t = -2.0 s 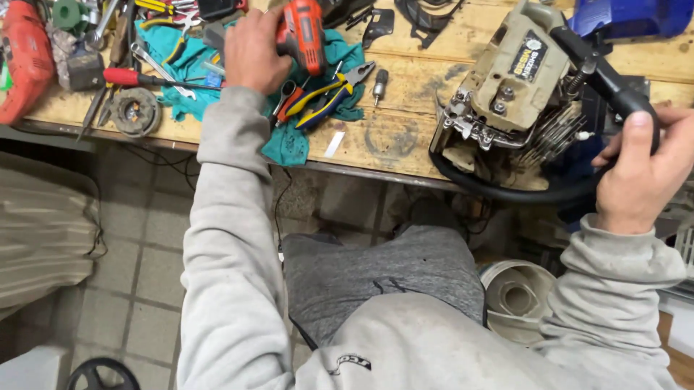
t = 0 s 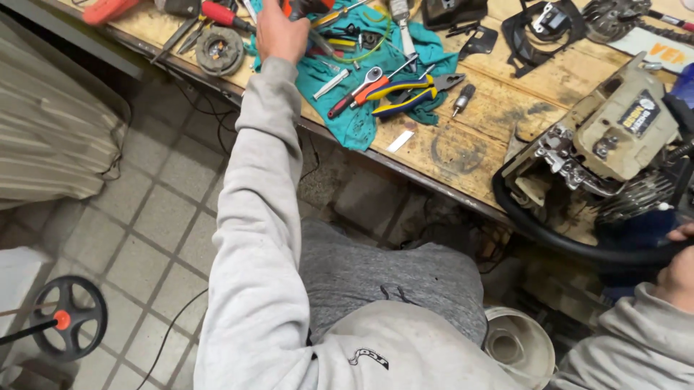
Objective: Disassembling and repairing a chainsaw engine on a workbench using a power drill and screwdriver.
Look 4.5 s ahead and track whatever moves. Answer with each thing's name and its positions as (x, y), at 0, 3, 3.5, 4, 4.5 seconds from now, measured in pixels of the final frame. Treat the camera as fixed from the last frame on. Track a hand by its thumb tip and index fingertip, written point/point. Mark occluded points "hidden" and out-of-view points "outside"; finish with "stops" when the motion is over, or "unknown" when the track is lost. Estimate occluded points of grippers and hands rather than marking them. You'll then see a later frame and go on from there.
orange and black cordless drill: (309, 5) (285, 29) stops
left hand: (303, 22)/(282, 1) (225, 4)/(224, 1) outside (242, 103)/(245, 99) outside

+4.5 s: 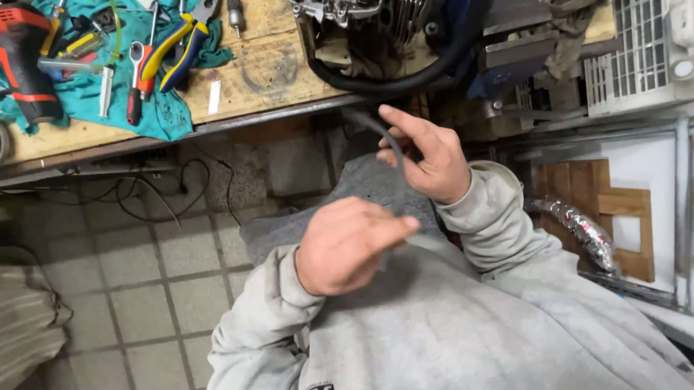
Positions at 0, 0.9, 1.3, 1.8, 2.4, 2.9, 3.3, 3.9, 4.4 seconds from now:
beige chainsaw body with black handle: (380, 27) (409, 44) (417, 47) (420, 43) (428, 47) (431, 32) (438, 33) (437, 38) (429, 34)
black rubber hose: (395, 152) (397, 114) (394, 118) (387, 126) (387, 124) (394, 123) (382, 120) (384, 124) (388, 122)
left hand: (380, 243)/(413, 223) (424, 151)/(396, 160) (407, 163)/(388, 162) (401, 170)/(386, 165) (400, 162)/(383, 160) (403, 162)/(379, 167) (386, 148)/(367, 162) (364, 165)/(371, 171) (372, 166)/(377, 167)
right hand: (378, 158)/(380, 113) (376, 81)/(378, 63) (374, 82)/(381, 65) (370, 87)/(377, 73) (370, 84)/(377, 73) (382, 83)/(389, 67) (376, 77)/(378, 65) (371, 78)/(374, 67) (376, 82)/(379, 64)

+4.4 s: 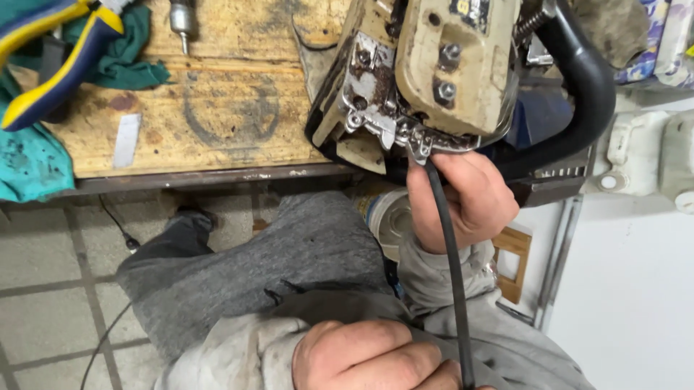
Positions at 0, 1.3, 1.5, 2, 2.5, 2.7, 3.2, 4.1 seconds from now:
beige chainsaw body with black handle: (450, 70) (451, 85) (452, 81) (447, 82) (445, 85) (445, 88) (436, 91) (444, 102)
black rubber hose: (455, 269) (464, 279) (456, 279) (449, 278) (440, 280) (435, 280) (443, 271) (432, 276)
left hand: (445, 353)/(455, 361) (482, 381)/(450, 372) (455, 370)/(453, 368) (435, 359)/(449, 369) (433, 357)/(442, 366) (438, 361)/(432, 369) (449, 378)/(421, 371) (425, 357)/(401, 371)
right hand: (417, 167)/(437, 157) (421, 172)/(439, 166) (407, 172)/(430, 169) (402, 173)/(424, 172) (398, 166)/(420, 180) (400, 168)/(418, 180) (420, 171)/(440, 175) (413, 169)/(428, 183)

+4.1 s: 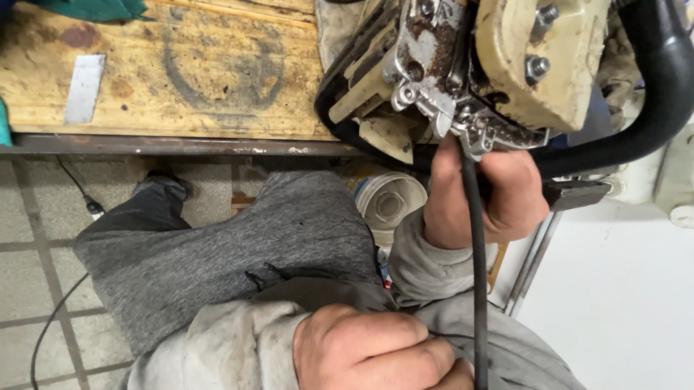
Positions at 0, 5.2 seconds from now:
black rubber hose: (479, 260) (160, 196)

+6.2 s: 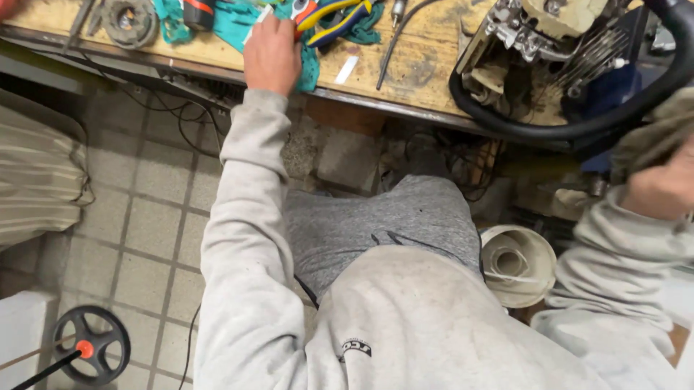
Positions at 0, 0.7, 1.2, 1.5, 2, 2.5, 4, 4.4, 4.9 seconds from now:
orange-handled screwdriver: (304, 13) (277, 24) (468, 186) (479, 191) (499, 146) (543, 110) (557, 96) (576, 84) (576, 80)
dirty beige rag: hidden (627, 140) (628, 170) (631, 174) (635, 174) (630, 173) (640, 164) (641, 161) (644, 155)
left hand: (297, 42)/(291, 28) (282, 36)/(272, 29) (440, 192)/(455, 174) (452, 197)/(463, 182) (431, 163)/(444, 142) (485, 134)/(501, 111) (509, 133)/(516, 113) (525, 124)/(530, 104) (522, 126)/(527, 108)

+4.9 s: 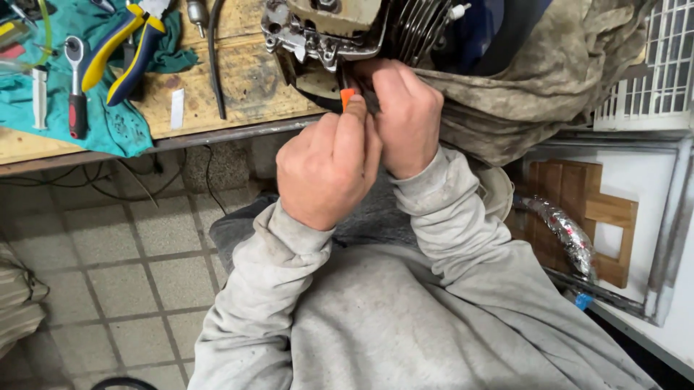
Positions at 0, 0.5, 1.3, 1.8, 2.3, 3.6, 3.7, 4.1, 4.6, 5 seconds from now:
beige chainsaw body with black handle: (363, 27) (363, 27) (363, 27) (363, 27) (363, 27) (343, 4) (345, 4) (351, 5) (361, 16) (361, 16)
orange-handled screwdriver: (348, 100) (350, 84) (334, 140) (341, 117) (344, 94) (350, 78) (350, 78) (338, 128) (328, 144) (337, 119)
dirty beige rag: (526, 92) (537, 92) (535, 79) (524, 83) (528, 83) (551, 82) (547, 83) (545, 81) (534, 85) (534, 83)
left hand: (366, 116)/(357, 96) (366, 103)/(357, 85) (339, 149)/(335, 130) (349, 126)/(344, 107) (356, 110)/(349, 87) (362, 95)/(359, 78) (359, 91)/(355, 75) (342, 133)/(340, 119) (332, 150)/(333, 133) (343, 130)/(339, 110)
right hand: (356, 92)/(364, 76) (364, 88)/(367, 69) (359, 77)/(368, 70) (351, 79)/(366, 63) (349, 87)/(364, 62) (352, 82)/(361, 59) (353, 87)/(360, 62) (349, 90)/(361, 78) (358, 83)/(369, 72) (354, 83)/(367, 70)

